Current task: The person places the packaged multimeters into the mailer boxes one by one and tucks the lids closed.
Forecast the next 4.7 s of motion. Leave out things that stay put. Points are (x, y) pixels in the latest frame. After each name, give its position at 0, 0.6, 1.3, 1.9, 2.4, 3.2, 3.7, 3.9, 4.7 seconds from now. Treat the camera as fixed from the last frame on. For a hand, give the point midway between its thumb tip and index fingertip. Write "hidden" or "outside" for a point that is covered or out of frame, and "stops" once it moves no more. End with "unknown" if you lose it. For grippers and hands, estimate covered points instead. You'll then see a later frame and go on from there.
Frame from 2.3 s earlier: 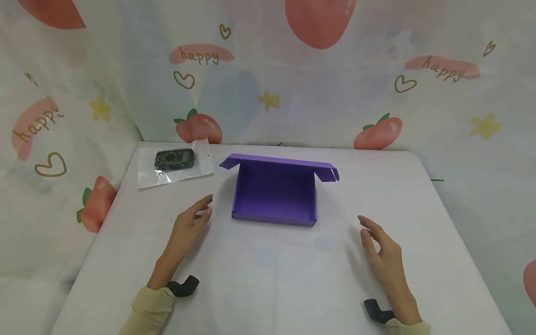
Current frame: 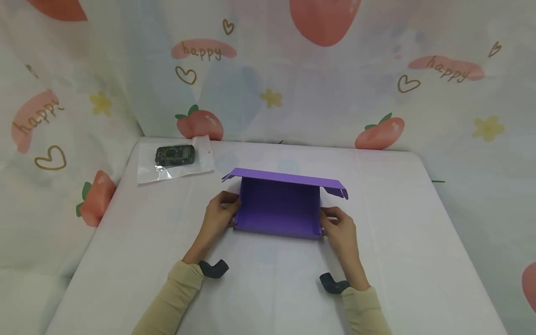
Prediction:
multimeter in plastic pouch: (175, 156) (175, 156) (175, 156) (175, 156) (176, 156) (176, 156) (175, 162) (175, 166) (175, 181)
left hand: (250, 200) (248, 198) (222, 180) (206, 171) (204, 170) (203, 169) (199, 179) (199, 183) (195, 199)
right hand: (329, 212) (330, 211) (332, 214) (334, 218) (334, 220) (314, 223) (300, 224) (294, 223) (258, 219)

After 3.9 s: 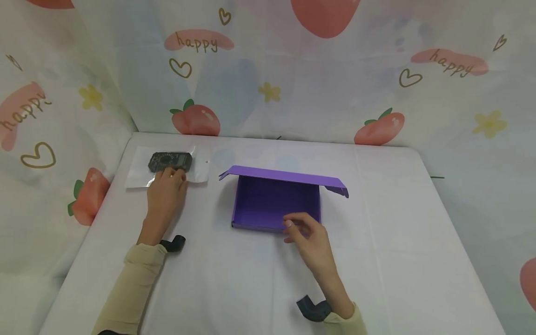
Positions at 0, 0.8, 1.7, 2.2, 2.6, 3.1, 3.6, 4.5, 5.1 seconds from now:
multimeter in plastic pouch: (170, 163) (170, 179) (170, 193) (169, 198) (169, 201) (168, 203) (172, 207) (181, 215) (185, 218)
left hand: (195, 180) (192, 197) (189, 215) (187, 222) (188, 225) (187, 230) (190, 235) (159, 215) (163, 218)
right hand: (293, 221) (256, 218) (223, 216) (217, 213) (213, 213) (212, 218) (214, 219) (222, 230) (225, 234)

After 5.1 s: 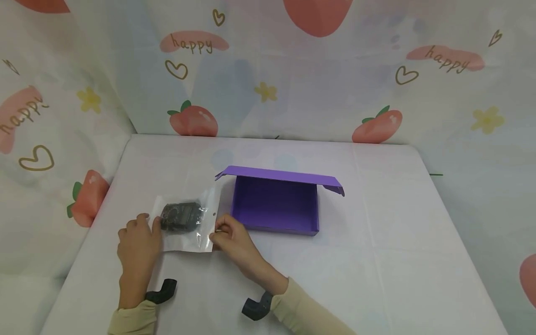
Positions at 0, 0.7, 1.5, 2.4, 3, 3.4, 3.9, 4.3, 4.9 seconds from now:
multimeter in plastic pouch: (182, 219) (184, 221) (182, 222) (193, 223) (218, 220) (234, 217) (244, 219) (253, 220) (257, 222)
left hand: (161, 218) (165, 219) (159, 221) (163, 221) (185, 214) (203, 213) (211, 213) (219, 214) (221, 217)
right hand: (222, 234) (223, 239) (227, 237) (246, 240) (271, 240) (289, 238) (301, 243) (309, 244) (316, 246)

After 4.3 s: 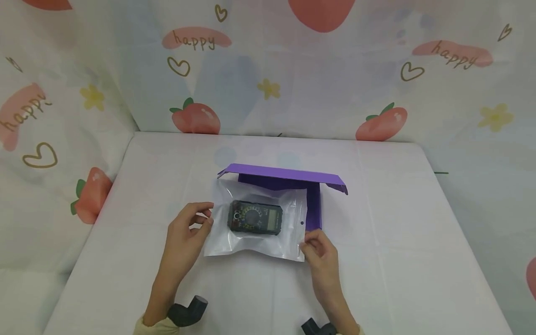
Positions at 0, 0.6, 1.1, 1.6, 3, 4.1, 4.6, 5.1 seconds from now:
purple mailer box: (282, 186) (282, 186) (282, 186) (282, 186) (280, 186) (285, 177) (282, 174) (277, 172)
multimeter in plastic pouch: (255, 219) (260, 221) (270, 216) (274, 209) (276, 202) stops
left hand: (222, 212) (224, 215) (234, 212) (243, 203) (235, 181) (234, 156) (236, 151) (234, 150)
right hand: (312, 242) (318, 245) (328, 235) (329, 228) (343, 207) (346, 193) (290, 207) (275, 206)

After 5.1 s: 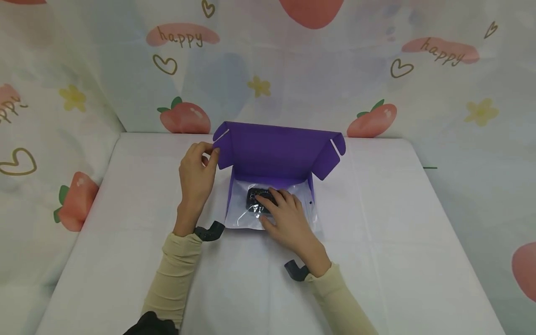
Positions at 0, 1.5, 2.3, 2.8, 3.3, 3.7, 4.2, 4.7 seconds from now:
right hand: (269, 207) (304, 197) (322, 198) (323, 198) (304, 193) (293, 192) (292, 193) (284, 193)

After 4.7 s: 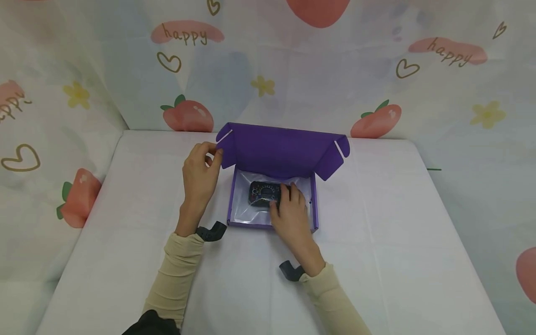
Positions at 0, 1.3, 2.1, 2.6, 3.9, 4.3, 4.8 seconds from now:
right hand: (287, 193) (289, 192) (294, 190) (293, 190) (298, 186) (318, 183) (340, 179)

